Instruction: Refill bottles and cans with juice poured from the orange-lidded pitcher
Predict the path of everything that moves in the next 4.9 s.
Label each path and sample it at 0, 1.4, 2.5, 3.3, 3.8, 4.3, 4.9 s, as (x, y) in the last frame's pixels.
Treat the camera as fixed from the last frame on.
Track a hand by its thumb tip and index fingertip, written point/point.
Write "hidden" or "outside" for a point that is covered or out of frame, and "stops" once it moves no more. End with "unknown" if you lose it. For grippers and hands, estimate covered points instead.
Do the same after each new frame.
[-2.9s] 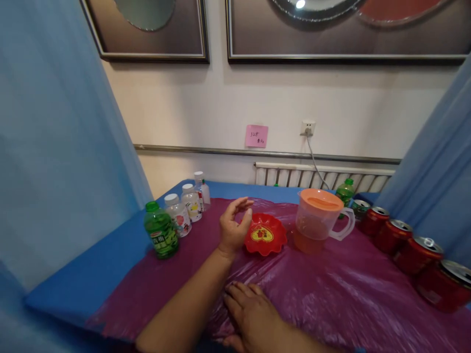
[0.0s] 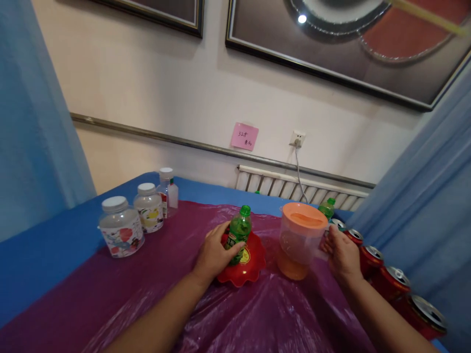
orange-lidded pitcher: (300, 241) (297, 213) (298, 213) (300, 214) (301, 213) stops
right hand: (332, 225)/(334, 242) (298, 174)/(323, 186) (297, 174)/(322, 185) (297, 174)/(322, 185) (297, 173)/(324, 183) (299, 172)/(327, 182) (301, 173)/(327, 182)

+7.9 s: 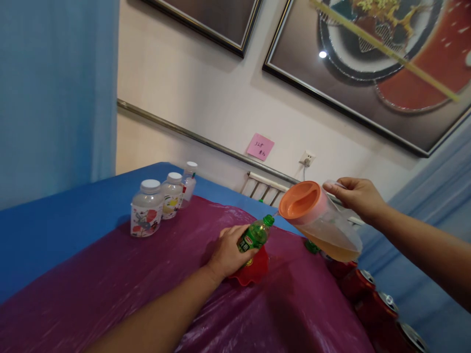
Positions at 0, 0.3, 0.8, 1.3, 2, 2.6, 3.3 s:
green plastic bottle: (255, 236) (256, 236) (255, 236) (255, 236) (256, 237) (261, 233) (290, 261)
orange-lidded pitcher: (320, 221) (320, 221) (319, 222) (317, 222) (310, 256) (306, 262) (314, 262)
left hand: (255, 251)/(253, 227) (254, 250)/(254, 227) (254, 250)/(254, 227) (254, 250)/(254, 227) (253, 243)/(248, 223) (258, 238)/(246, 219) (267, 277)/(264, 241)
right hand: (321, 185)/(344, 198) (320, 185)/(344, 199) (320, 186)/(340, 198) (320, 187)/(340, 199) (347, 240)/(349, 260) (352, 276)/(350, 276) (264, 294)/(279, 253)

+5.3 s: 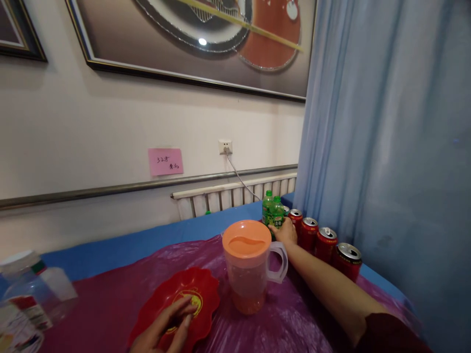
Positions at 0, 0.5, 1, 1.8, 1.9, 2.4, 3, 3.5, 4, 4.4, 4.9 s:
clear bottle with red fruit label: outside outside outside outside outside outside outside outside (108, 314) (130, 321) (136, 329)
white bottle cap: outside outside outside outside outside outside outside outside (98, 282) (147, 299) (150, 318)
right hand: (274, 223)/(280, 220) (291, 244)/(294, 239) outside unknown

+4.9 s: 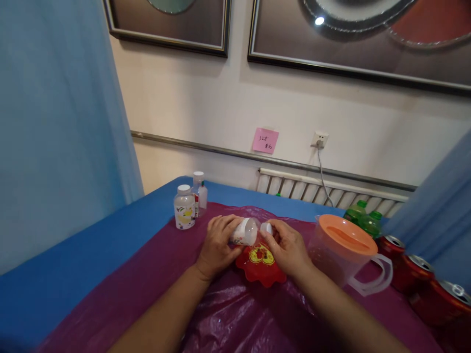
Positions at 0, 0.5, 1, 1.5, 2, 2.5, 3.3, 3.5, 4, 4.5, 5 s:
clear bottle with red fruit label: (244, 231) (240, 231) (234, 225) (234, 225) (208, 209) (206, 209) (203, 191) (208, 189) (250, 205) (264, 228) (262, 233)
white bottle cap: (266, 229) (263, 227) (255, 223) (256, 221) (232, 245) (220, 246) (220, 242) stops
left hand: (241, 243)/(244, 221) (238, 242)/(241, 219) (234, 235)/(233, 214) (232, 235)/(233, 213) (218, 218)/(201, 202) (216, 218)/(200, 205) (213, 196)/(200, 195) (216, 192)/(205, 191) (254, 211)/(242, 203) (267, 235)/(256, 218) (264, 243)/(258, 227)
right hand: (263, 232)/(263, 230) (258, 230)/(260, 226) (255, 231)/(249, 215) (252, 223)/(251, 216) (228, 243)/(229, 237) (222, 252)/(225, 250) outside/(240, 349) outside/(242, 351) outside/(249, 334) (392, 279)/(399, 272) (374, 249)/(375, 266)

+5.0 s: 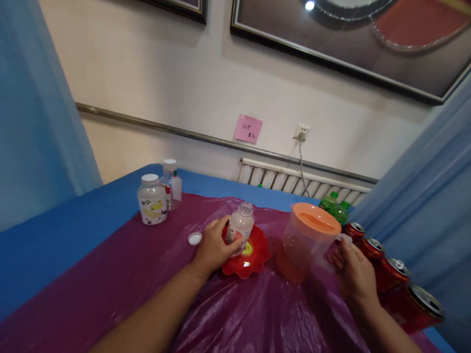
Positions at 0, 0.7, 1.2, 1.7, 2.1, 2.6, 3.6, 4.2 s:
orange-lidded pitcher: (306, 244) (303, 216) (296, 215) (298, 217) (298, 215) (299, 216) (302, 213) (305, 212)
left hand: (241, 238)/(236, 221) (240, 241)/(236, 220) (241, 244)/(238, 223) (242, 245)/(239, 224) (242, 246)/(239, 224) (242, 249)/(241, 228) (244, 249)/(241, 231) (244, 249)/(241, 233)
right hand: (342, 239)/(341, 254) (323, 176)/(334, 192) (305, 175)/(326, 191) (300, 175)/(325, 190) (299, 174)/(323, 187) (298, 175)/(324, 187) (302, 171)/(331, 183) (304, 170)/(331, 182)

